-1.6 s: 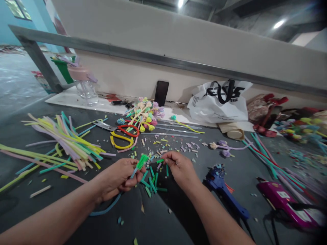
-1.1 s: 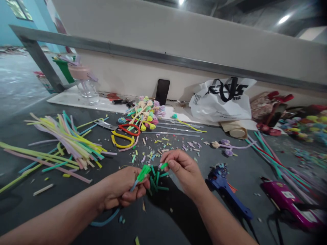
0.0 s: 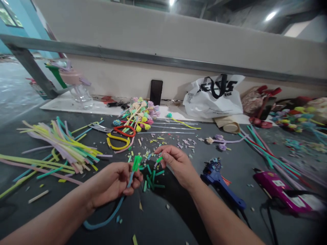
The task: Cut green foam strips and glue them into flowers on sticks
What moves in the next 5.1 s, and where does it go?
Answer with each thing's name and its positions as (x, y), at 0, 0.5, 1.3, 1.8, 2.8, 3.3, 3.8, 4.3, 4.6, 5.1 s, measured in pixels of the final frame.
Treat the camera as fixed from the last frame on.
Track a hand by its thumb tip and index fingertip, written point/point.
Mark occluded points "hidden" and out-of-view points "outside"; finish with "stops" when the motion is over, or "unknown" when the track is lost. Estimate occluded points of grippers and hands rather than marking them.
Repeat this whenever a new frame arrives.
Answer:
green flower on blue stem: (135, 166) (141, 166) (143, 169) (142, 170) (143, 172) (144, 172) (143, 171) (142, 169) (143, 170) (142, 172)
short green foam strip: (159, 161) (160, 159) (154, 163) (147, 165) (150, 169) (151, 170) (152, 166) (159, 162) (150, 172) (146, 170)
left hand: (131, 180)/(139, 176) (144, 174)/(144, 181) (144, 169)/(144, 172) (144, 169)/(143, 173) (146, 171)/(145, 175) (144, 172)/(144, 177) (144, 171)/(142, 177) (143, 170)/(142, 174) (143, 169)/(143, 175) (144, 170)/(144, 176)
right hand: (163, 153)/(162, 159) (164, 153)/(163, 158) (159, 160)/(162, 163) (150, 171)/(148, 171) (157, 171)/(154, 174) (157, 168)/(156, 170) (157, 163)/(159, 166) (161, 156)/(165, 159) (153, 166)/(155, 168) (148, 166)/(149, 168)

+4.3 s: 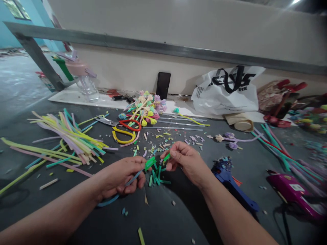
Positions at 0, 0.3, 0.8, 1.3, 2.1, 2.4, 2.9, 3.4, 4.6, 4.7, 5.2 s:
short green foam strip: (166, 158) (156, 168) (152, 165) (151, 164) (151, 164) (153, 166) (154, 167) (156, 164) hidden hidden hidden
left hand: (150, 165)/(147, 170) (150, 164)/(148, 171) (150, 165)/(150, 171) (151, 166)/(149, 172) (149, 170)/(147, 176) (150, 172)/(147, 179) (149, 174)/(149, 178) (147, 173)/(149, 170) (146, 171)/(147, 175) (146, 170)/(146, 172) (149, 173)/(147, 165)
right hand: (169, 152)/(172, 155) (160, 162)/(162, 164) (154, 162)/(155, 163) (154, 162)/(155, 164) (155, 165)/(154, 158) (153, 172)/(152, 167) (155, 173)/(153, 166) (156, 169)/(155, 162) (155, 169)/(156, 166) (156, 165)/(157, 162) (155, 170)/(155, 164)

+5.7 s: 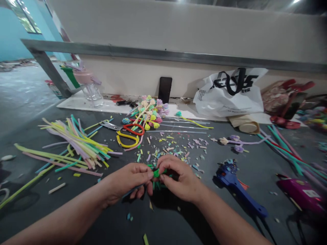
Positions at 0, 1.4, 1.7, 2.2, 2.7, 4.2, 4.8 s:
green flower on blue stem: (156, 174) (154, 175) (155, 174) (155, 172) (156, 171) (157, 169) (163, 171)
left hand: (155, 173)/(153, 184) (153, 172)/(150, 184) (153, 173)/(148, 184) (153, 175)/(156, 176) (151, 175)/(154, 178) (152, 174)/(152, 180) (165, 168)/(163, 179)
right hand: (166, 176)/(161, 177) (162, 176)/(158, 176) (161, 179)/(157, 170) (158, 174)/(161, 170) (159, 172)/(163, 168) (165, 157)/(161, 159) (167, 166)/(165, 163)

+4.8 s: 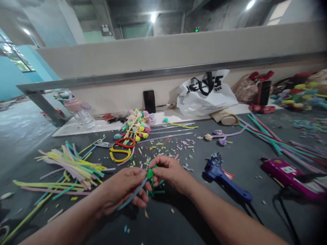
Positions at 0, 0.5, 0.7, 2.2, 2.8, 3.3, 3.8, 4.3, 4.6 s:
green flower on blue stem: (149, 176) (150, 180) (150, 178) (146, 157) (146, 159) (146, 159) (135, 157) (135, 153) (132, 150)
blue hot glue gun: (222, 176) (222, 176) (222, 176) hidden hidden (212, 144) (162, 151) (170, 152) (169, 153)
left hand: (149, 173)/(150, 184) (153, 183)/(151, 192) (151, 176)/(151, 187) (138, 164)/(143, 163) (137, 165)/(143, 161) (139, 166)/(144, 162) (137, 164)/(136, 165) (136, 156)/(136, 162) (132, 154)/(132, 158)

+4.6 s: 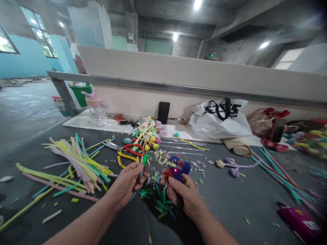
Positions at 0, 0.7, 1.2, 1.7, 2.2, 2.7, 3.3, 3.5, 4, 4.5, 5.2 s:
blue hot glue gun: (178, 172) (173, 178) (173, 178) (170, 179) (171, 177) (171, 176) (177, 174) (175, 175) (172, 176) (174, 175) (175, 177)
left hand: (145, 166)/(143, 170) (144, 165)/(141, 167) (142, 164)/(139, 168) (142, 165)/(140, 168) (142, 166)/(140, 168) (142, 166)/(141, 168) (142, 166)/(142, 169) (142, 166)/(142, 169) (142, 166)/(140, 169) (142, 164)/(140, 169) (137, 167)/(140, 168)
right hand: (169, 177)/(165, 174) (162, 181)/(162, 184) (160, 183)/(160, 184) (157, 183)/(161, 191) (158, 184)/(162, 197) (159, 182)/(164, 196) (163, 181)/(166, 191) (162, 182)/(165, 190) (159, 184)/(165, 197) (162, 182)/(167, 195) (162, 184)/(167, 196)

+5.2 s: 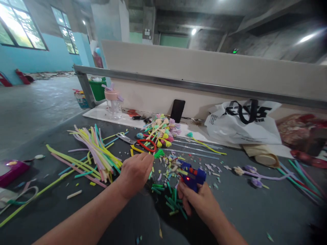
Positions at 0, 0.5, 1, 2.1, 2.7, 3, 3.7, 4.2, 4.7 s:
blue hot glue gun: (192, 178) (189, 179) (188, 179) (192, 176) (204, 179) (199, 179) (195, 180) (194, 180) (190, 180)
right hand: (176, 183)/(180, 195) (174, 184)/(178, 198) (175, 184)/(180, 198) (179, 180)/(183, 196) (186, 182)/(186, 191) (182, 183)/(182, 190) (179, 185)/(180, 192) (178, 185)/(181, 196) (176, 186)/(179, 198)

